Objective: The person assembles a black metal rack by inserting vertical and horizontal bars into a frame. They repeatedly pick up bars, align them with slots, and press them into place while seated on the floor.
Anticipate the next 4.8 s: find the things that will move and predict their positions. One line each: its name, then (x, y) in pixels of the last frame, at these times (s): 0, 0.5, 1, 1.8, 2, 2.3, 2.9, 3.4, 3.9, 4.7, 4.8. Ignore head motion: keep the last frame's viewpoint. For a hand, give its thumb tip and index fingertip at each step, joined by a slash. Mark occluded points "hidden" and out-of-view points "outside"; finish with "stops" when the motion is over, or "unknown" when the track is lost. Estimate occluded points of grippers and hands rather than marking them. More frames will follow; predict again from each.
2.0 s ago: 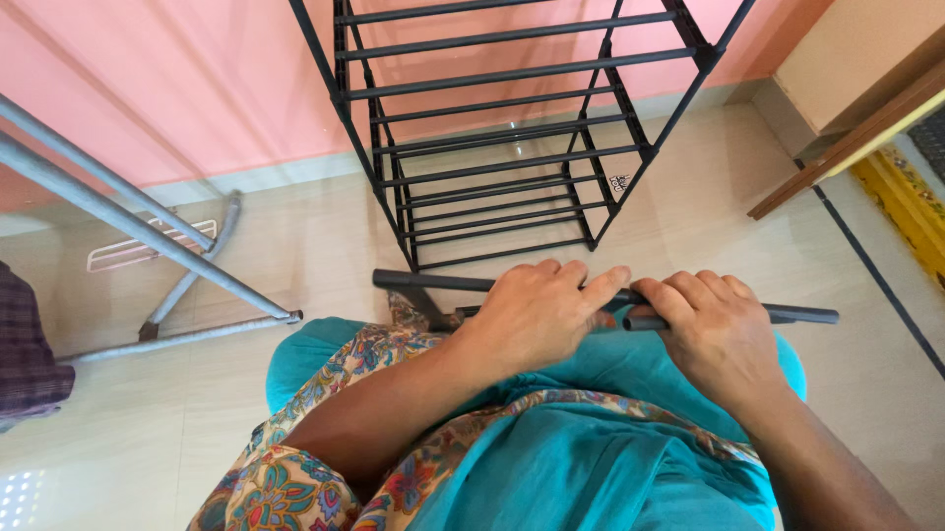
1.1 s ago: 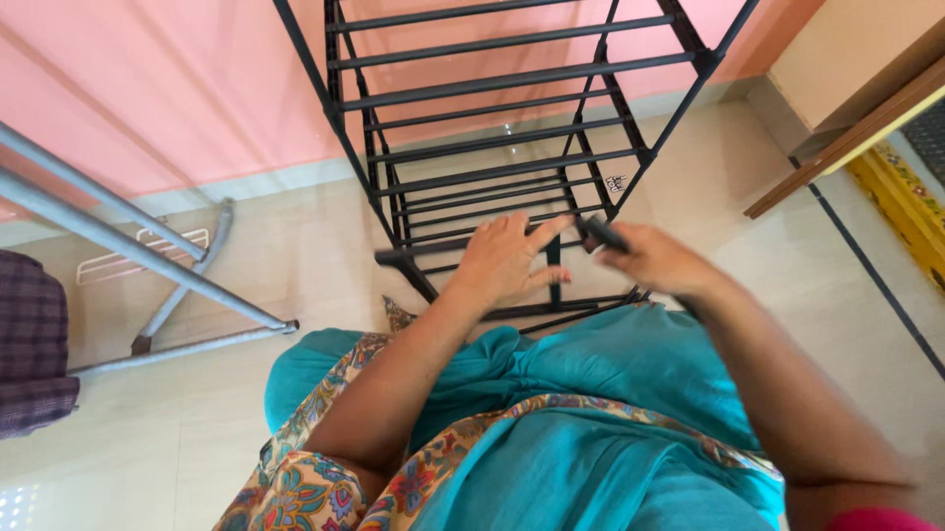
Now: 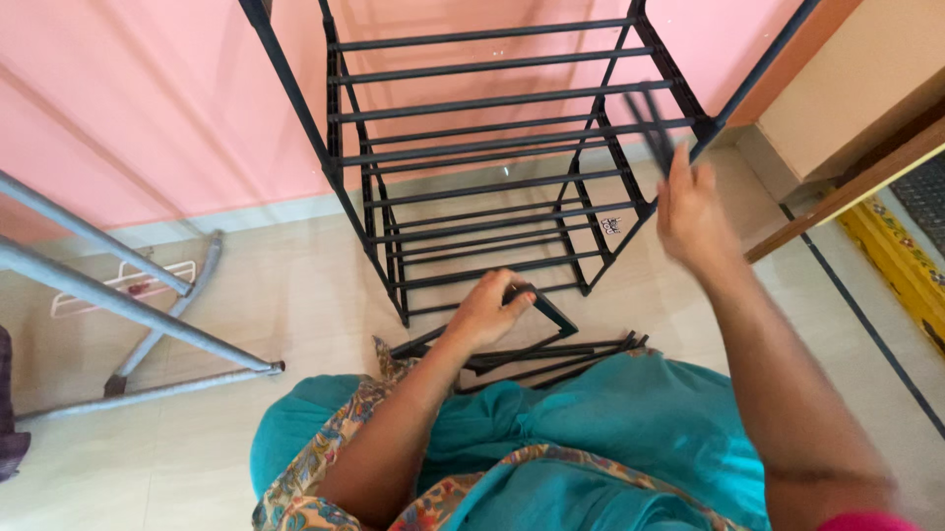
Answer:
flat black connector bar with holes: (421, 348) (423, 350) (434, 335) (433, 307) (491, 336) (488, 301) (475, 274) (419, 327) (426, 312) (457, 254) (431, 313)
plain flat black connector bar: (546, 308) (544, 327) (554, 324) (606, 316) (652, 315) (650, 313) (584, 358) (561, 379) (560, 384) (581, 349) (576, 341)
short black rod: (661, 133) (672, 72) (658, 69) stops
short black rod: (650, 137) (663, 74) (647, 70) stops
short black rod: (447, 327) (452, 326) (459, 314) (489, 290) (561, 259) (588, 274) (557, 294) (541, 306) (533, 312) (643, 156) (645, 113)
short black rod: (524, 350) (524, 347) (525, 344) (540, 355) (567, 362) (546, 343) (491, 368) (466, 387) (473, 382) (479, 382) (478, 370)
left hand: (532, 296)/(520, 288) (535, 322)/(531, 306) (534, 324)/(539, 303) (569, 302)/(562, 266) (522, 268)/(521, 232) (504, 261)/(494, 230) (505, 271)/(496, 254) (491, 256)/(487, 259) (503, 254)/(493, 262) (477, 229)/(474, 241) (480, 231)/(475, 241)
right hand: (662, 185)/(684, 143) (672, 124)/(702, 85) (650, 117)/(671, 75) (604, 281)/(585, 265) (679, 253)/(652, 243) (710, 258)/(692, 255) (594, 304)/(597, 282) (579, 324)/(575, 309) (574, 316)/(575, 336) (662, 207)/(651, 196) (667, 159)/(660, 155)

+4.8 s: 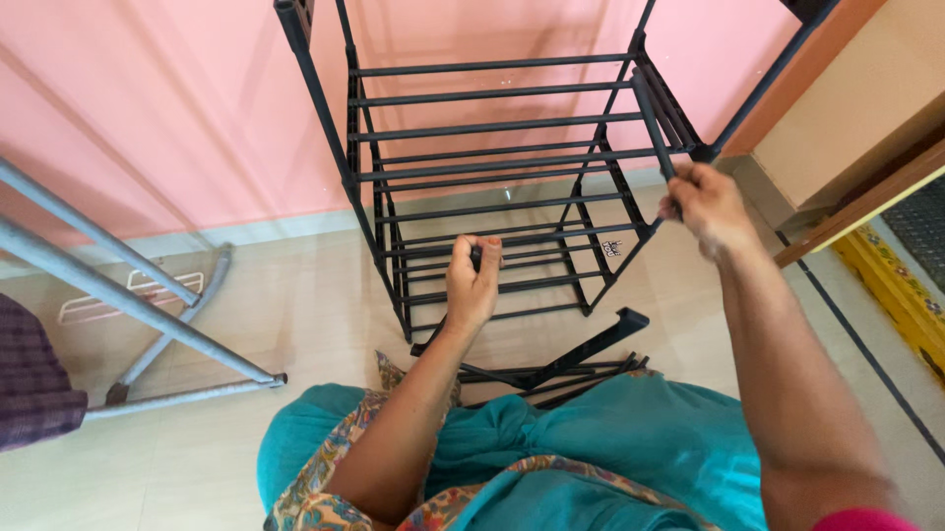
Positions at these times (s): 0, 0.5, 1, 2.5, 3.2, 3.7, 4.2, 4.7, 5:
flat black connector bar with holes: (446, 319) (431, 322) (439, 263) (529, 322) (578, 284) (432, 116) (404, 117) (406, 130) (406, 130)
plain flat black connector bar: (586, 350) (569, 339) (586, 305) (708, 343) (779, 341) (783, 352) (767, 346) (612, 331) (609, 319)
short black rod: (656, 136) (646, 90) (646, 106) stops
short black rod: (490, 375) (481, 363) (490, 346) (613, 305) (657, 295) (668, 301) (670, 292) (591, 267) (530, 272)
left hand: (496, 241)/(490, 251) (481, 249)/(478, 259) (450, 246)/(455, 249) (584, 307)/(579, 290) (582, 365)/(606, 353) (440, 178)/(464, 169) (418, 197)/(435, 153) (636, 337)/(628, 299) (597, 278)/(595, 267)
right hand: (674, 180)/(667, 176) (658, 136)/(664, 127) (677, 226)/(673, 202) (594, 308)/(602, 292) (636, 297)/(643, 281) (640, 303)/(646, 286) (647, 292)/(653, 275) (569, 271)/(563, 247) (647, 269)/(647, 237)

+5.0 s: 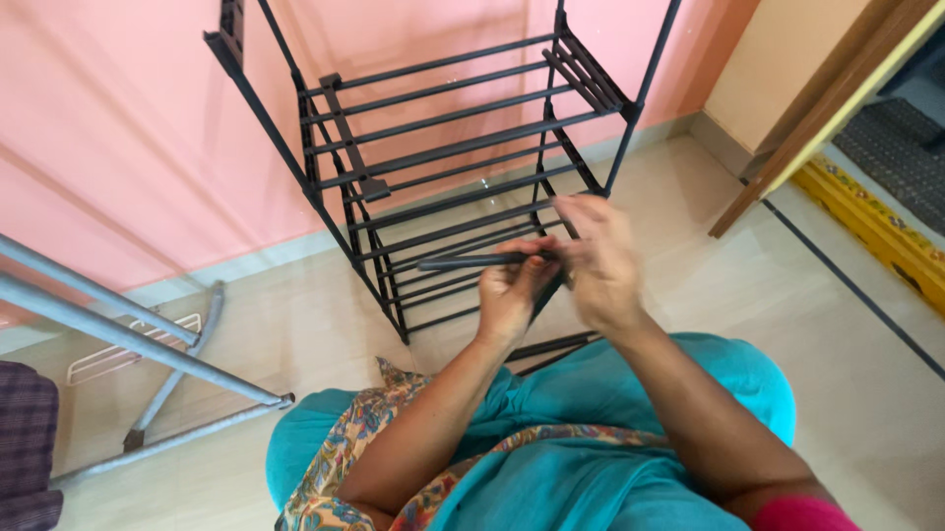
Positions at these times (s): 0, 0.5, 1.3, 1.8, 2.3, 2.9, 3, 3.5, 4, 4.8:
plain flat black connector bar: (546, 292) (570, 294) (583, 290) (449, 255) (400, 122) (378, 135) (380, 144) stops
short black rod: (475, 261) (489, 239) (503, 267) (363, 218) (379, 271) (419, 271) (421, 273) (489, 178) (570, 86) hidden
left hand: (538, 257)/(536, 247) (543, 273)/(536, 264) (544, 290)/(528, 257) (383, 204)/(381, 192) (380, 253)/(390, 241) (395, 264)/(395, 249) (393, 264)/(394, 251) (433, 273)/(425, 240) (437, 281)/(443, 267) (450, 297)/(455, 286)
right hand: (568, 239)/(563, 211) (584, 242)/(582, 224) (549, 265)/(537, 228) (505, 322)/(491, 286) (415, 141)/(424, 147) (405, 135)/(414, 115) (432, 175)/(437, 174) (533, 227)/(528, 214) (580, 132)/(589, 118) (563, 220)/(568, 214)

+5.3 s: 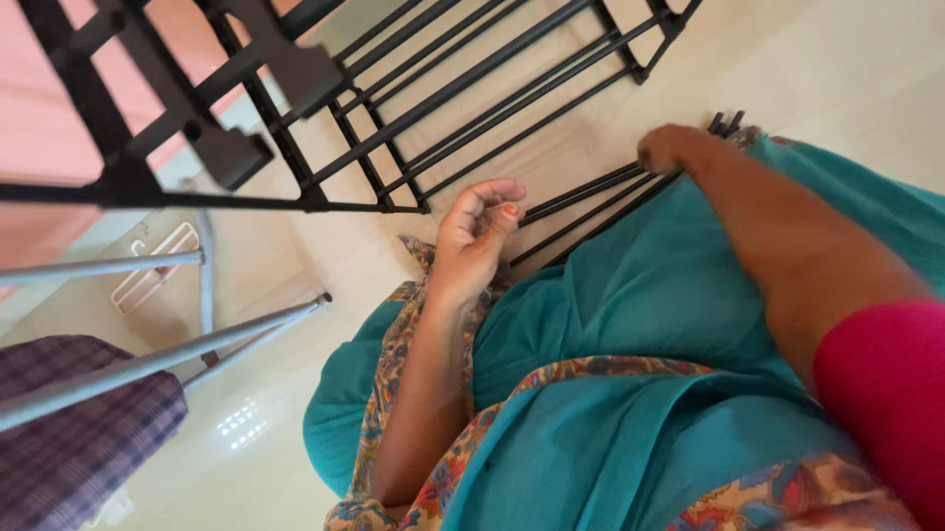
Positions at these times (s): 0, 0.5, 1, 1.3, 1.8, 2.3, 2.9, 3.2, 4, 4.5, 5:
black metal shoe rack: (428, 59) (428, 59) (428, 59) (428, 59) (428, 59) (449, 57) (466, 61) (474, 40) outside outside outside
bunch of long black rods: (613, 199) (647, 175) (650, 182) (627, 153) (597, 142) (573, 163) stops
left hand: (512, 208)/(512, 186) (544, 218)/(544, 192) (557, 232)/(557, 207) (585, 318)/(567, 256) (589, 359)/(583, 338) (372, 213)/(340, 208) (378, 199)/(375, 192) (384, 194)/(376, 187) (405, 188)/(383, 189) (358, 195)/(320, 189) (308, 184)/(267, 197)
right hand: (648, 166)/(640, 161) (660, 259)/(653, 258) (632, 239)/(630, 236) (617, 218)/(611, 212) (607, 193)/(578, 177) (688, 33)/outside (682, 81)/(680, 73) (677, 103)/(683, 92) (600, 126)/(590, 98) (566, 160)/(540, 126) outside

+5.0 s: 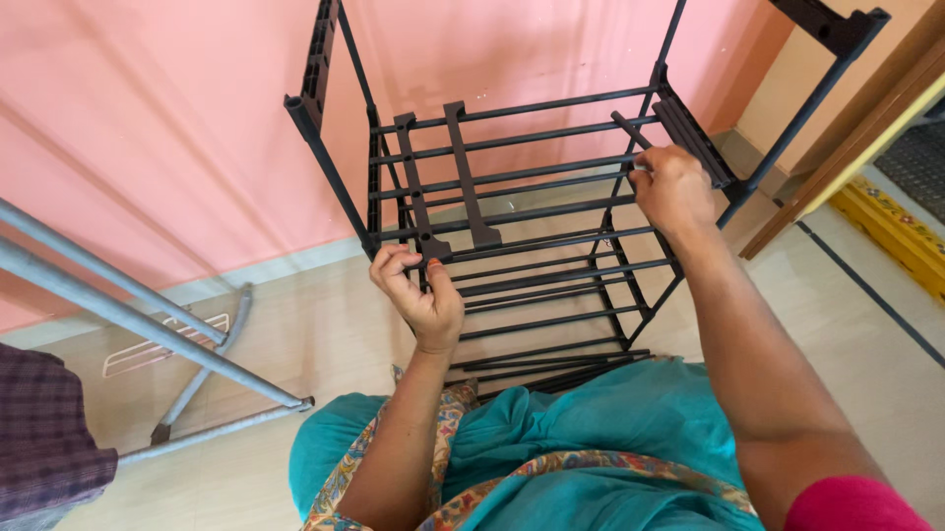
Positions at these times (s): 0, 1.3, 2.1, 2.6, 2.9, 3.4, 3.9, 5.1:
short black rod: (644, 143) outside outside outside outside outside outside outside
left hand: (430, 265)/(416, 260) outside outside outside outside outside outside outside
right hand: (635, 175)/(638, 163) outside outside outside outside outside outside outside

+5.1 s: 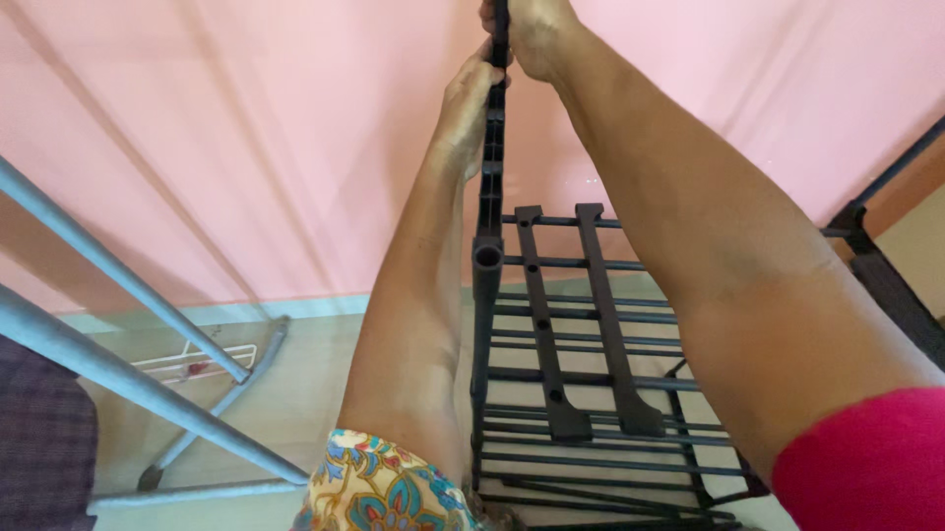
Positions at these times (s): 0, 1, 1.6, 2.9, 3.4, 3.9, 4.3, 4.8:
short black rod: (501, 24) (522, 193) (522, 193) (522, 193) (522, 193) (522, 193) hidden hidden
short black rod: hidden (875, 294) (892, 264) (510, 292) (612, 352) (612, 352) hidden hidden
left hand: (501, 73)/(509, 37) (407, 247)/(414, 226) (482, 231)/(446, 186) (497, 253)/(485, 199) (511, 243)/(490, 193) (776, 359)/(779, 311) (901, 401)/outside (909, 407)/(930, 374)
right hand: outside/(494, 2) (859, 331)/(897, 317) (851, 303)/(882, 271) (484, 188)/(505, 173) (552, 245)/(569, 186) outside (926, 359)/outside (941, 412)/outside

